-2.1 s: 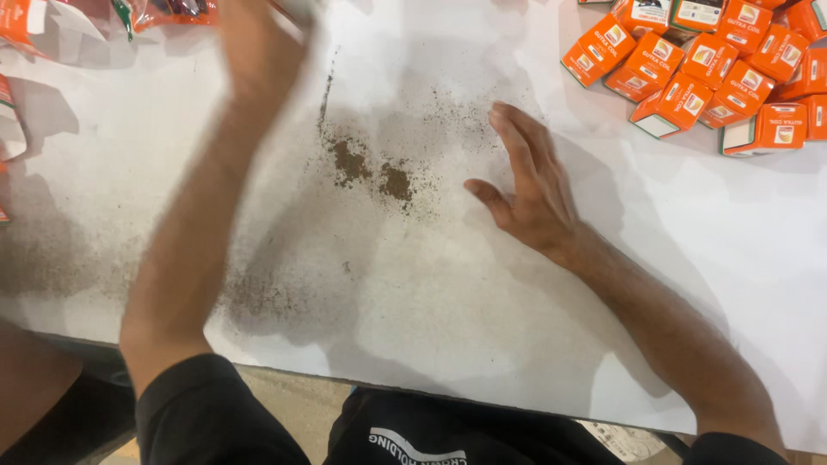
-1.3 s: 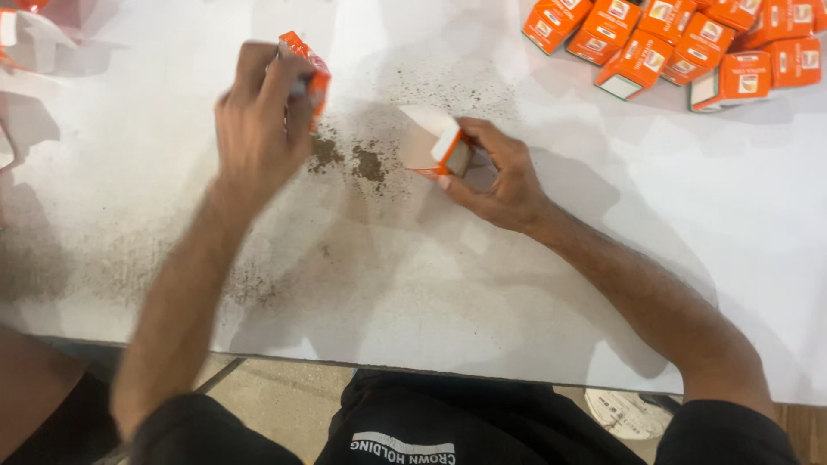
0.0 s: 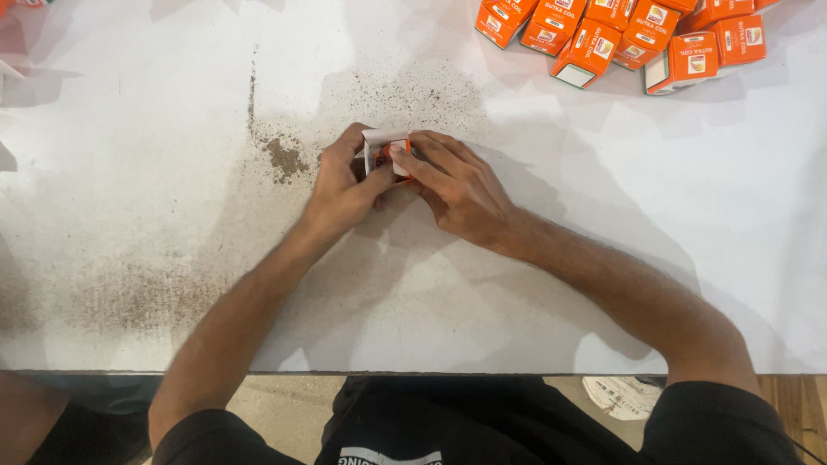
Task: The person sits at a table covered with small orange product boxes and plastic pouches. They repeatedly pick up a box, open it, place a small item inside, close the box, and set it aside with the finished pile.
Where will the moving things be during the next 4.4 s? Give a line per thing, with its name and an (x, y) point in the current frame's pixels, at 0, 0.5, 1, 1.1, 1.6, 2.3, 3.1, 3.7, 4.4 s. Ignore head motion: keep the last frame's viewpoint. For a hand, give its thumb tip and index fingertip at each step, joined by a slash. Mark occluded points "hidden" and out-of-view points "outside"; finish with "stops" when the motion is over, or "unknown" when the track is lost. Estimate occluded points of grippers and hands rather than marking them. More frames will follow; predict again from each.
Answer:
small orange box: (389, 156) (392, 164) (401, 161) (403, 158) (469, 36) stops
small orange box: hidden hidden hidden hidden hidden (401, 159) (390, 171) (385, 167) (376, 164)
orange plastic parts pouch: (385, 158) (391, 173) hidden hidden hidden hidden hidden hidden hidden
orange plastic parts pouch: hidden hidden hidden hidden hidden outside (388, 199) (395, 174) (374, 171)
left hand: (383, 160)/(387, 150) (377, 153)/(380, 151) (399, 184)/(394, 165) (399, 178)/(392, 168) (76, 68)/(55, 8) outside (384, 215)/(375, 211) (390, 164)/(386, 147) (362, 164)/(371, 154)
right hand: (411, 188)/(395, 150) (413, 187)/(404, 163) (423, 186)/(423, 152) (422, 184)/(424, 148) (429, 125)/(444, 69) (389, 187)/(397, 128) (397, 201)/(389, 166) (398, 194)/(390, 144) (397, 192)/(377, 153)

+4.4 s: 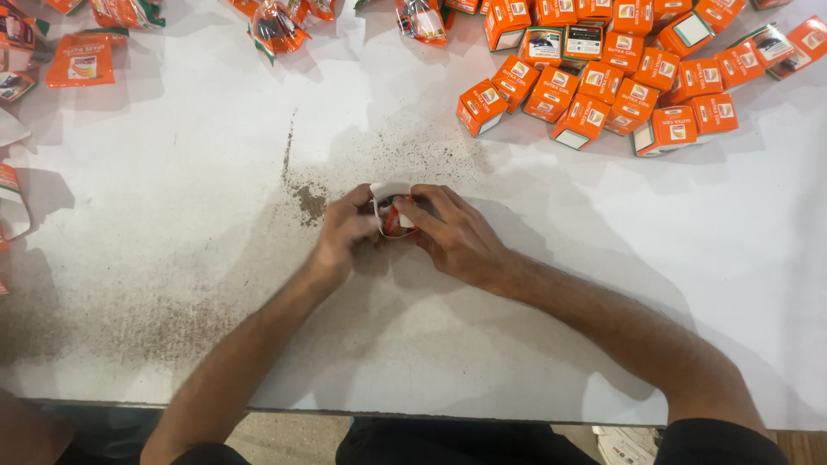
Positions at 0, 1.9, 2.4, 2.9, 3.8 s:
small orange box: (395, 213) (497, 95) (507, 97) stops
small orange box: hidden hidden (399, 155) (427, 177) (412, 209)
orange plastic parts pouch: (278, 31) (278, 31) (278, 31) (317, 37) (415, 211)
right hand: (414, 240)/(397, 204) (470, 113)/(486, 66) (412, 191)/(421, 126) (423, 208)/(443, 171) (417, 236)/(420, 193)

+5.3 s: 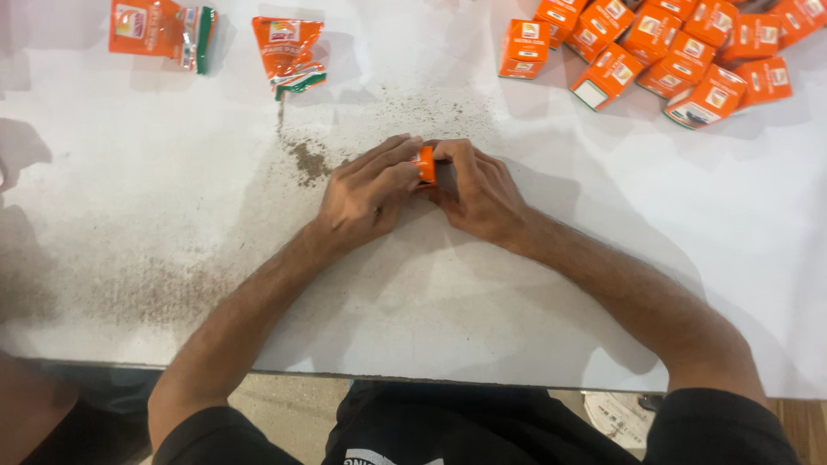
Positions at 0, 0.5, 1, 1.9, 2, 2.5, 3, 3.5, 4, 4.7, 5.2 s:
small orange box: (421, 167) (478, 60) (488, 15) stops
small orange box: hidden hidden hidden (424, 172) (412, 157) (410, 158) (403, 159) (404, 162) (410, 166) (506, 24) (506, 24)
orange plastic parts pouch: (291, 54) (291, 54) (291, 54) (408, 195) (411, 168) (413, 170) (398, 161) hidden hidden hidden hidden
left hand: (416, 179)/(411, 167) (304, 124)/(274, 50) unknown
right hand: (427, 191)/(442, 152) (451, 134)/(483, 71) (406, 172)/(427, 96) (421, 196)/(424, 153) (426, 194)/(421, 151) (418, 198)/(421, 153) (417, 195)/(423, 141) (424, 189)/(418, 150) (422, 194)/(436, 159) (425, 151)/(435, 97) (385, 196)/(389, 117)

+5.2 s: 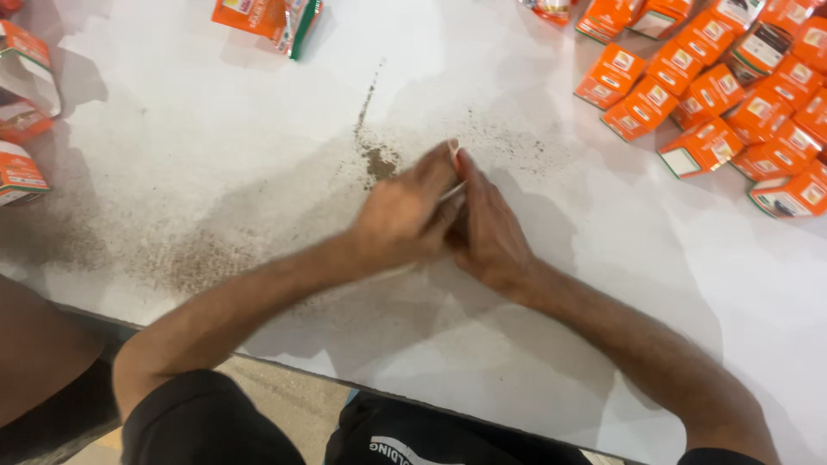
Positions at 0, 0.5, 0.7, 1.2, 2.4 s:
small orange box: (448, 178) (471, 197) stops
orange plastic parts pouch: (267, 17) (336, 68) (450, 204) (479, 207) hidden
left hand: (452, 185)/(457, 144) (342, 82)/(352, 58) (437, 213)/(459, 190) (469, 214)/(468, 198) (470, 206)/(485, 189)
right hand: (443, 220)/(469, 146) (467, 230)/(487, 182) (471, 233)/(490, 190) (473, 235)/(489, 188) (479, 223)/(495, 198)

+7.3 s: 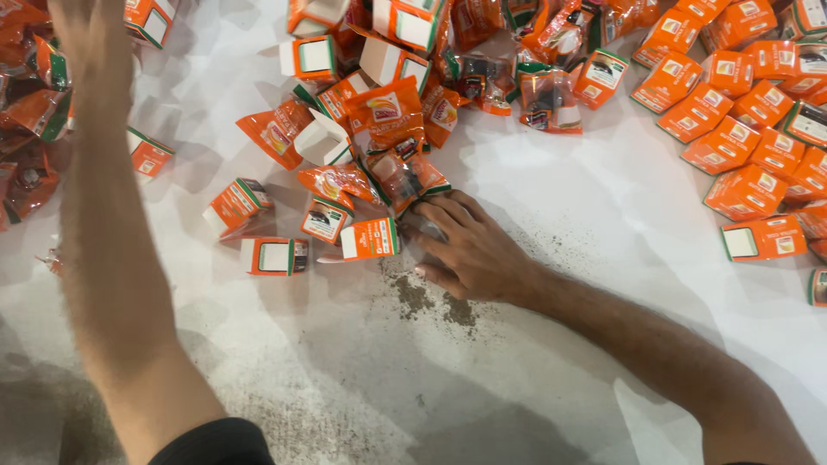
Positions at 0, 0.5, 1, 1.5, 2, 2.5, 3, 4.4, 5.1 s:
small orange box: (368, 239) (368, 239) (479, 262) (556, 291) (563, 310) (566, 298) (552, 306) (597, 272) (684, 175)
small orange box: (326, 220) (326, 220) (326, 220) (326, 220) (326, 220) (326, 220) (326, 220) (326, 220) (370, 259)
orange plastic parts pouch: (404, 177) (404, 177) (404, 177) (432, 167) (576, 337) (566, 308) (547, 300) hidden hidden
left hand: outside (290, 61)/(297, 45) (304, 238)/(233, 217) (464, 180)/(464, 151) (554, 357)/(569, 363) (568, 320)/(558, 308) (542, 289)/(523, 284) (447, 291)/(443, 260) (388, 267)/(345, 234)
right hand: (420, 273)/(410, 233) (417, 291)/(417, 222) (502, 266)/(472, 235) (556, 333)/(531, 278) (551, 327)/(544, 293) (551, 318)/(554, 280) (544, 332)/(570, 281) (564, 294)/(609, 269) (547, 312)/(578, 256)

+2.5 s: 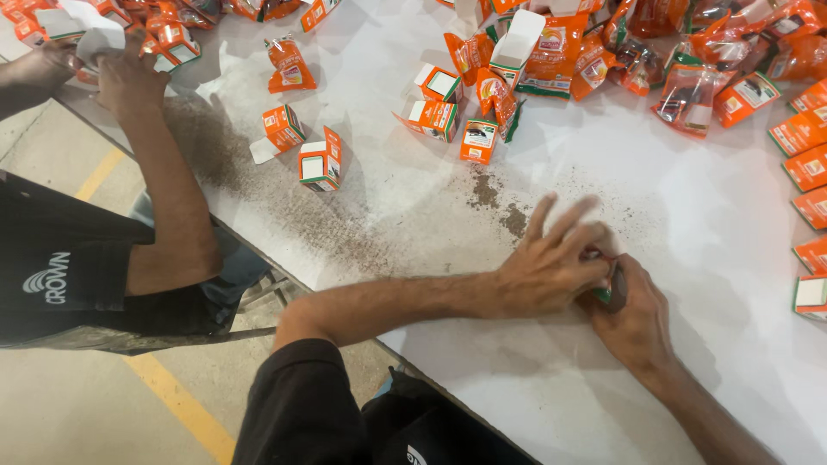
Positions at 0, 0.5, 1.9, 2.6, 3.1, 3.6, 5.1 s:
small orange box: (603, 278) (588, 271) (646, 249) (776, 193) (776, 193) hidden hidden
small orange box: (479, 141) (479, 141) (479, 141) (461, 156) (586, 264) (604, 272) (576, 272)
orange plastic parts pouch: (499, 101) (499, 101) (499, 101) (499, 101) (501, 102) (601, 268) (581, 279)
left hand: (596, 287)/(593, 271) (587, 258)/(572, 248) (506, 218)/(521, 179) (469, 185)/(456, 134) (464, 137)/(492, 121) (553, 298)/(558, 302) (569, 255)/(570, 261)
right hand: (580, 293)/(601, 259) (569, 293)/(616, 258) (604, 272)/(658, 246) (582, 268)/(637, 224) (569, 288)/(604, 244) (576, 314)/(579, 261) (566, 298)/(582, 273)

